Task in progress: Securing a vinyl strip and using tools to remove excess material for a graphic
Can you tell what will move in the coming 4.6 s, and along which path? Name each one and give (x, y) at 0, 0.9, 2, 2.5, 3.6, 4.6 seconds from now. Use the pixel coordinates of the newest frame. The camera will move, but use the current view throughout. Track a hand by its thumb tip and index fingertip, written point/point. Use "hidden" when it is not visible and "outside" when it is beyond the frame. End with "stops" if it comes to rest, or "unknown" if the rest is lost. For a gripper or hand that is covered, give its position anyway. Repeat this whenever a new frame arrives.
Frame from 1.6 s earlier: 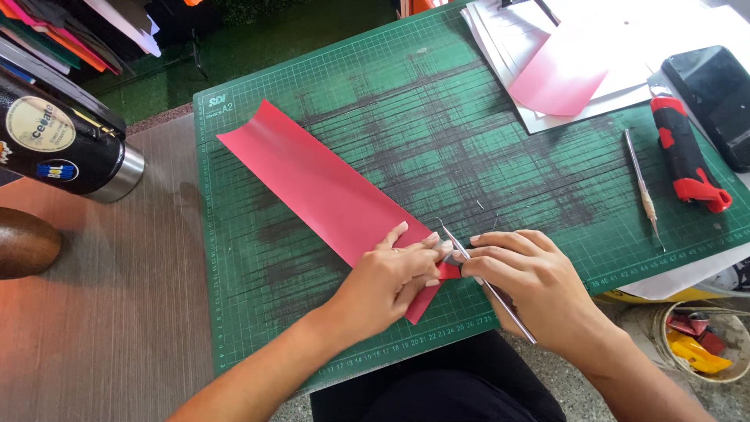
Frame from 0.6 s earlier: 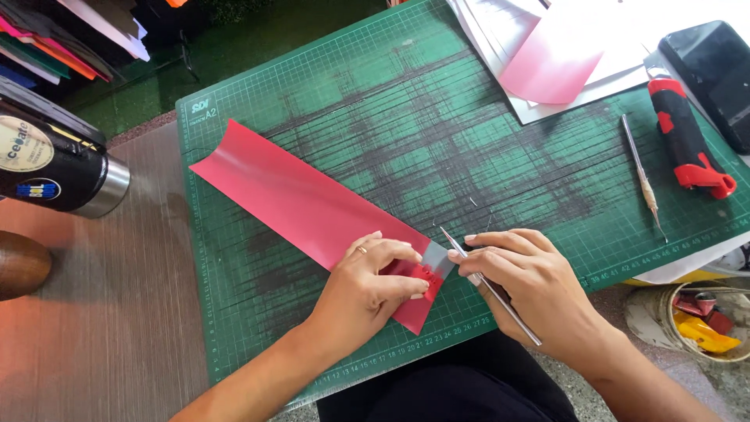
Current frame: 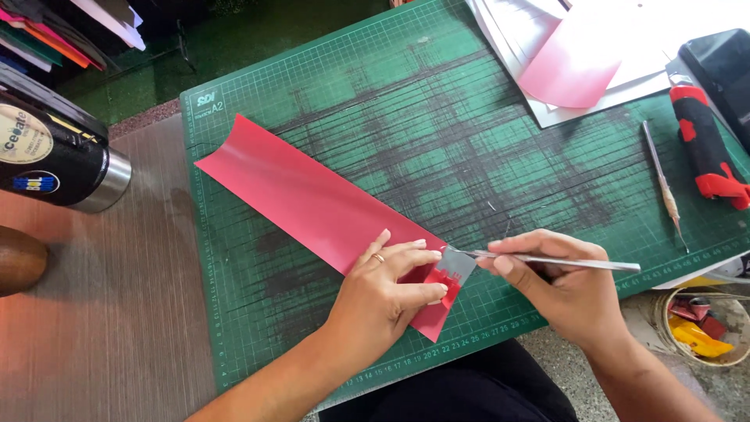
silver hooked weeding pick: (548, 260) (542, 279) (542, 275) stops
left hand: (436, 294)/(443, 297) (429, 294)/(442, 299) (431, 295)/(441, 300) (430, 295)/(440, 299) (426, 300)/(439, 308) (422, 303)/(433, 312)
right hand: (501, 259)/(493, 250) (491, 274)/(476, 275) (486, 274)/(473, 275) (491, 273)/(477, 279) (495, 266)/(477, 270) (496, 266)/(478, 268)

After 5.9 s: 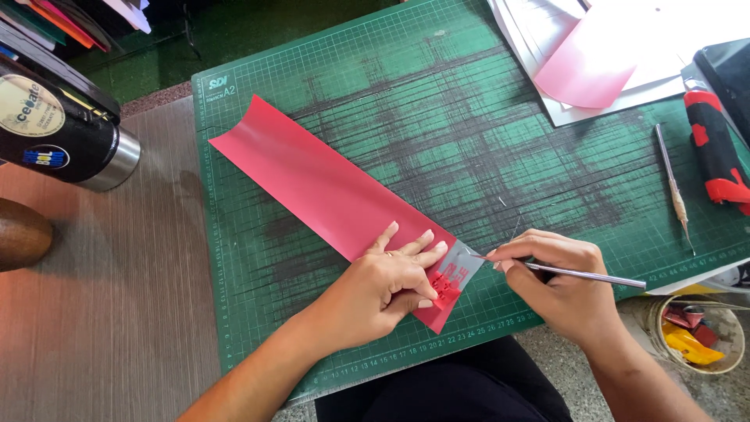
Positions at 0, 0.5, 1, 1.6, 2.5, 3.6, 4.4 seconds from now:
long red vinyl strip: (342, 209) (324, 222) (308, 248) stops
silver hooked weeding pick: (558, 271) (556, 259) (548, 261) (495, 266) (496, 262) (541, 291) (526, 324)
left hand: (425, 302)/(431, 308) (430, 290)/(435, 295) (429, 283)/(433, 292) (432, 287)/(429, 296) (428, 289)/(424, 298) stops
right hand: (508, 260)/(489, 262) (514, 245)/(500, 229) (512, 245)/(496, 225) (490, 256)/(464, 256) (494, 253)/(464, 248) (490, 271)/(477, 271) (480, 285)/(471, 284)

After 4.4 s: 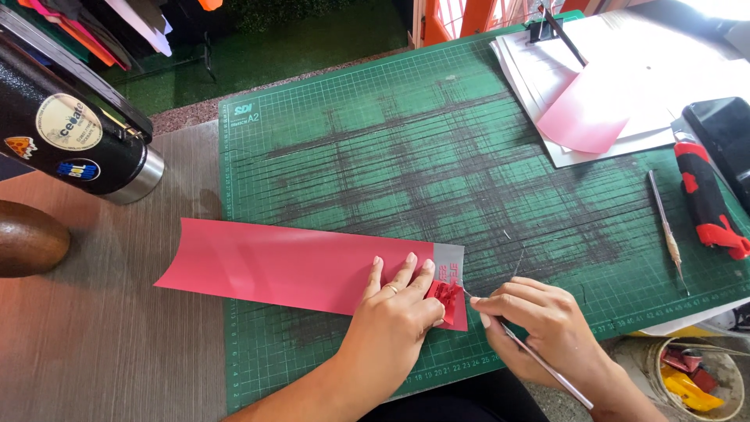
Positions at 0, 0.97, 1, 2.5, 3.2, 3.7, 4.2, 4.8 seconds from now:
silver hooked weeding pick: (527, 349) (506, 363) (505, 363) (532, 347) (515, 359) (511, 356) (515, 344) (513, 347)
left hand: (430, 315)/(430, 324) (423, 314)/(428, 325) (423, 314)/(428, 325) (423, 315)/(429, 327) (422, 315)/(429, 325) (427, 311)/(430, 326) (431, 317)/(433, 328) (438, 337)/(435, 343)
right hand: (483, 310)/(475, 309) (483, 314)/(469, 311) (483, 314)/(469, 312) (491, 308)/(496, 312) (478, 318)/(498, 339) (477, 315)/(495, 336) (480, 307)/(498, 327) (479, 307)/(497, 327)

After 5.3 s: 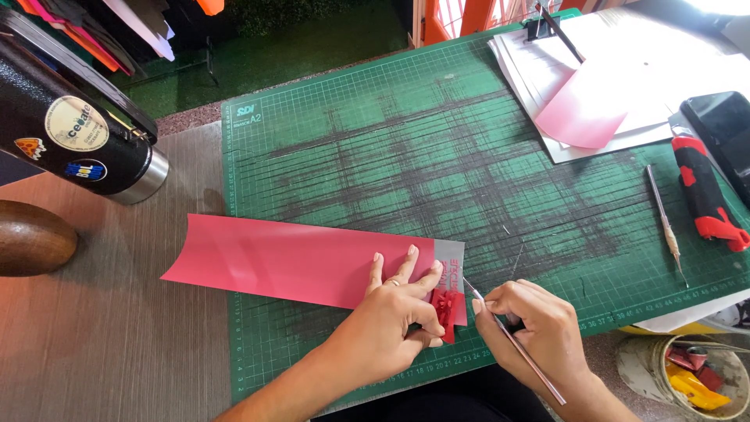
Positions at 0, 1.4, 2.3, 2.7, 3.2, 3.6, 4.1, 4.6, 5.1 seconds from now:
silver hooked weeding pick: (513, 341) (514, 348) (520, 344) (523, 356) (529, 338) (529, 340) (532, 337) (534, 343) (524, 353)
left hand: (435, 339)/(440, 345) (438, 345)/(446, 349) (438, 346)/(447, 352) (438, 348)/(447, 352) (436, 351)/(448, 353) (431, 346)/(436, 355) (428, 352)/(437, 363) (434, 354)/(440, 361) (438, 352)/(440, 361)
right hand: (477, 301)/(498, 321) (470, 314)/(499, 332) (472, 311)/(507, 334) (474, 319)/(508, 339) (478, 309)/(507, 330) (482, 311)/(513, 329) (483, 309)/(516, 325) (483, 313)/(514, 329) (479, 312)/(517, 332)

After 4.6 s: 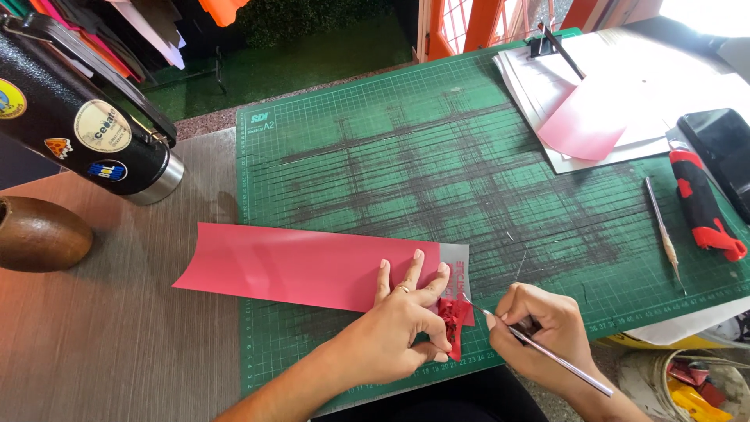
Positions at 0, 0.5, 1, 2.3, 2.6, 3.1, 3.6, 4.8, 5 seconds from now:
left hand: (440, 355)/(446, 362) (444, 355)/(446, 363) (445, 355)/(449, 362) (443, 370)/(454, 368) stops

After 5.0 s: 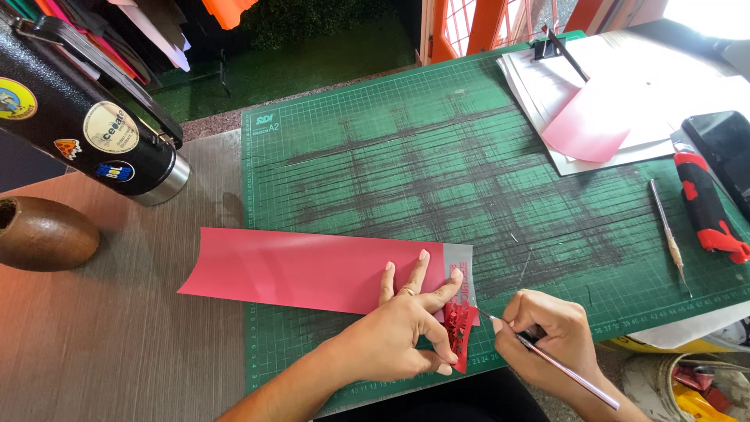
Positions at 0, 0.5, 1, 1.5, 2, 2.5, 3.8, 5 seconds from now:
long red vinyl strip: (330, 273) (331, 273) (331, 273) (333, 271) (420, 231) (424, 233) stops
silver hooked weeding pick: (544, 355) (541, 352) (541, 351) (550, 338) (548, 346) (548, 354) (541, 362) (541, 365)
left hand: (448, 373)/(456, 368) (446, 377)/(456, 371) (439, 386)/(449, 376) (434, 352)/(426, 322) (440, 346)/(430, 308) (432, 348)/(438, 351) (427, 355)/(438, 335) (416, 364)/(434, 343)
right hand: (498, 321)/(527, 338) (496, 317)/(528, 333) (496, 316)/(529, 332) (502, 309)/(520, 316) (501, 306)/(494, 293) (476, 331)/(497, 338) (481, 354)/(503, 357) (482, 357)/(503, 361)

